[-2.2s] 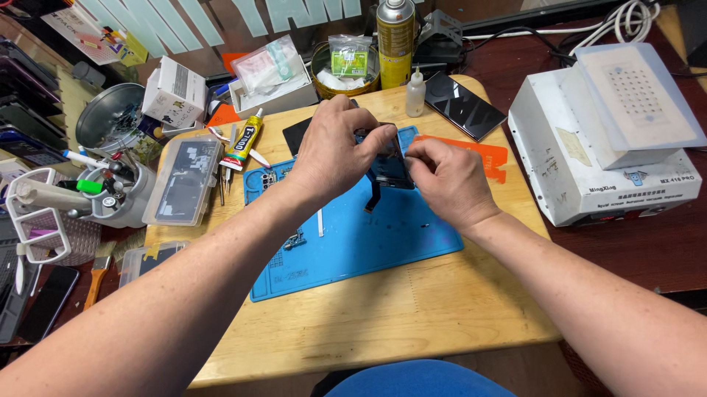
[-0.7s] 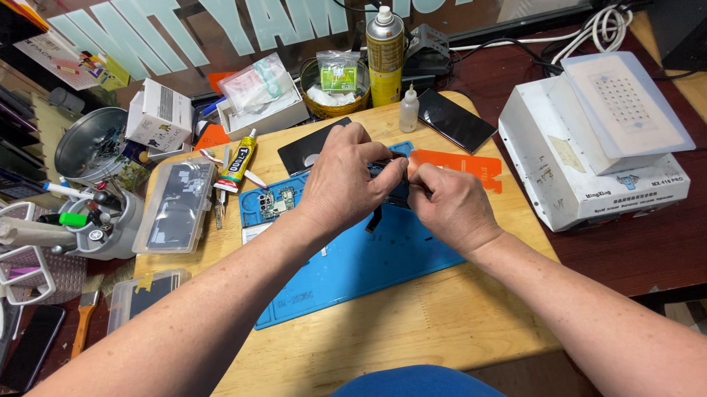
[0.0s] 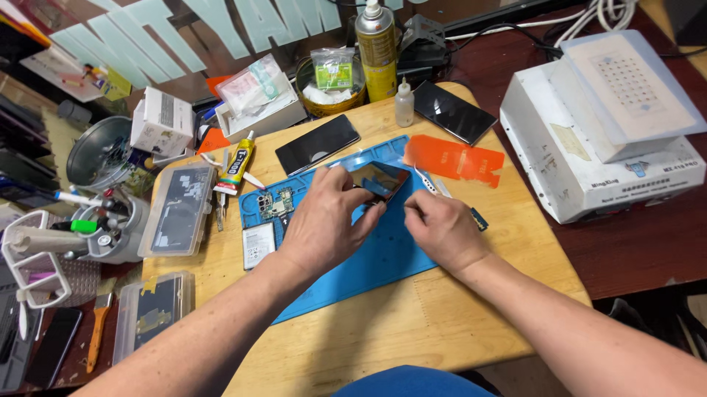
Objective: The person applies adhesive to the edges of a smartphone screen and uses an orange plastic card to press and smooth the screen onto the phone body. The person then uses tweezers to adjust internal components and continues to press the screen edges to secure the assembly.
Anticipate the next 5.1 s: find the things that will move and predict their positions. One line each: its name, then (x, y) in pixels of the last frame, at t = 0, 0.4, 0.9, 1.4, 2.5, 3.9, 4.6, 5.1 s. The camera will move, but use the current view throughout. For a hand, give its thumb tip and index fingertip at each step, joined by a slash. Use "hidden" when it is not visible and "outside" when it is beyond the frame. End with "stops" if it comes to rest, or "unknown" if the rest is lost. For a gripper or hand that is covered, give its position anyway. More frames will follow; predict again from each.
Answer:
black smartphone screen assembly with flex cable: (379, 182) (358, 188) (365, 192) (375, 195) (374, 193) (356, 203) (363, 204) (362, 206)
left hand: (386, 208)/(379, 192) (358, 172)/(337, 164) (373, 177)/(353, 168) (377, 188)/(366, 186) (381, 190)/(368, 184) (366, 219)/(355, 197) (374, 220)/(355, 195) (378, 226)/(362, 190)
right hand: (404, 203)/(409, 204) (419, 204)/(420, 206) (405, 192)/(407, 189) (397, 199)/(398, 198) (394, 202)/(398, 200) (382, 183)/(386, 180) (364, 191)/(372, 203) (374, 191)/(377, 192)

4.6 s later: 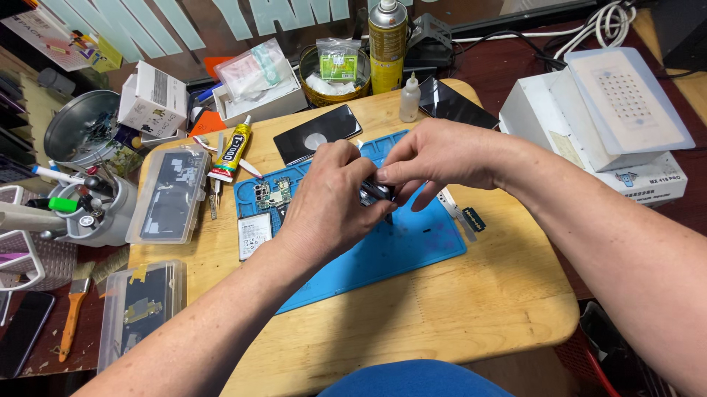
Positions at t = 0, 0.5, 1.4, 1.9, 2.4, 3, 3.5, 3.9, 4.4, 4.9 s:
left hand: (387, 208)/(370, 181) (390, 214)/(378, 176) (392, 211)/(376, 178) (395, 209)/(376, 175) (396, 211)/(378, 175) (392, 211)/(377, 177) (398, 211)/(377, 179) (399, 209)/(379, 175) (371, 194)/(376, 174) (377, 186)/(378, 171)
right hand: (380, 177)/(384, 190) (389, 178)/(392, 179) (384, 176)/(391, 172) (384, 175)/(391, 169) (387, 173)/(389, 164) (385, 179)/(395, 174) (389, 174)/(394, 173) (390, 172)/(394, 169) (393, 165)/(398, 165) (391, 164)/(399, 165)

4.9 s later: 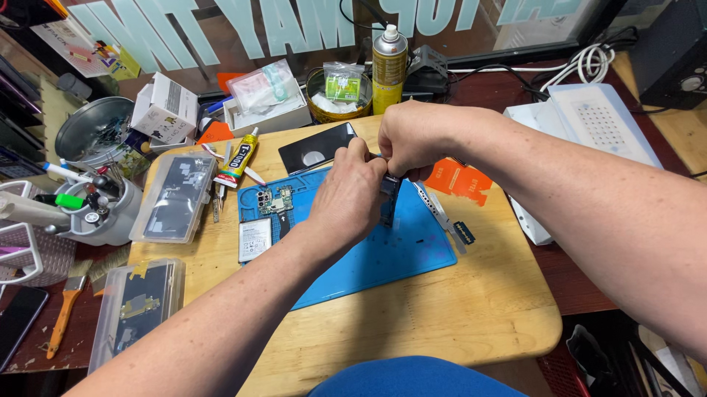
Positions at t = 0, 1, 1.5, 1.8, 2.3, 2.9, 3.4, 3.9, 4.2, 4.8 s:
orange plastic card: (456, 180) (456, 180) (456, 180) (456, 180) (456, 180) (456, 180) (456, 180) (435, 148) (452, 160) (487, 188)
left hand: (380, 192)/(382, 178) (387, 200)/(384, 174) (383, 202)/(383, 179) (381, 196)/(383, 177) (391, 214)/(385, 180) (388, 211)/(386, 177) stops
right hand: (394, 172)/(401, 173) (394, 171)/(400, 172) (396, 173)/(403, 175) (395, 173)/(401, 176) (394, 172)/(401, 176) (393, 171)/(401, 175) (459, 169)/(457, 159) (422, 181)/(435, 149) (426, 165)/(434, 144) (435, 204)/(419, 186)

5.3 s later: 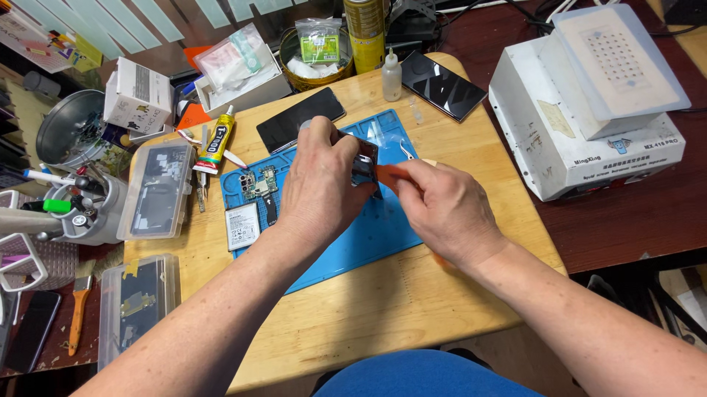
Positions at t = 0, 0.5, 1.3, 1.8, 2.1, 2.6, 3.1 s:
black smartphone screen assembly with flex cable: (363, 163) (369, 157) (369, 156) (369, 155) (371, 153) (370, 155) (372, 148)
orange plastic card: (414, 204) (392, 217) (356, 172) (359, 165) (410, 250) (438, 260) (393, 166)
left hand: (367, 192)/(359, 160) (365, 185)/(361, 152) (361, 181)/(360, 151) (359, 180)/(363, 148) (360, 176)/(361, 149) (367, 182)/(367, 151) (376, 159)/(362, 152)
right hand: (394, 183)/(387, 172) (388, 175)/(384, 172) (389, 179)/(395, 178) (389, 179)/(395, 180) (388, 184)/(394, 187) (386, 187)/(394, 191) (391, 173)/(403, 174)

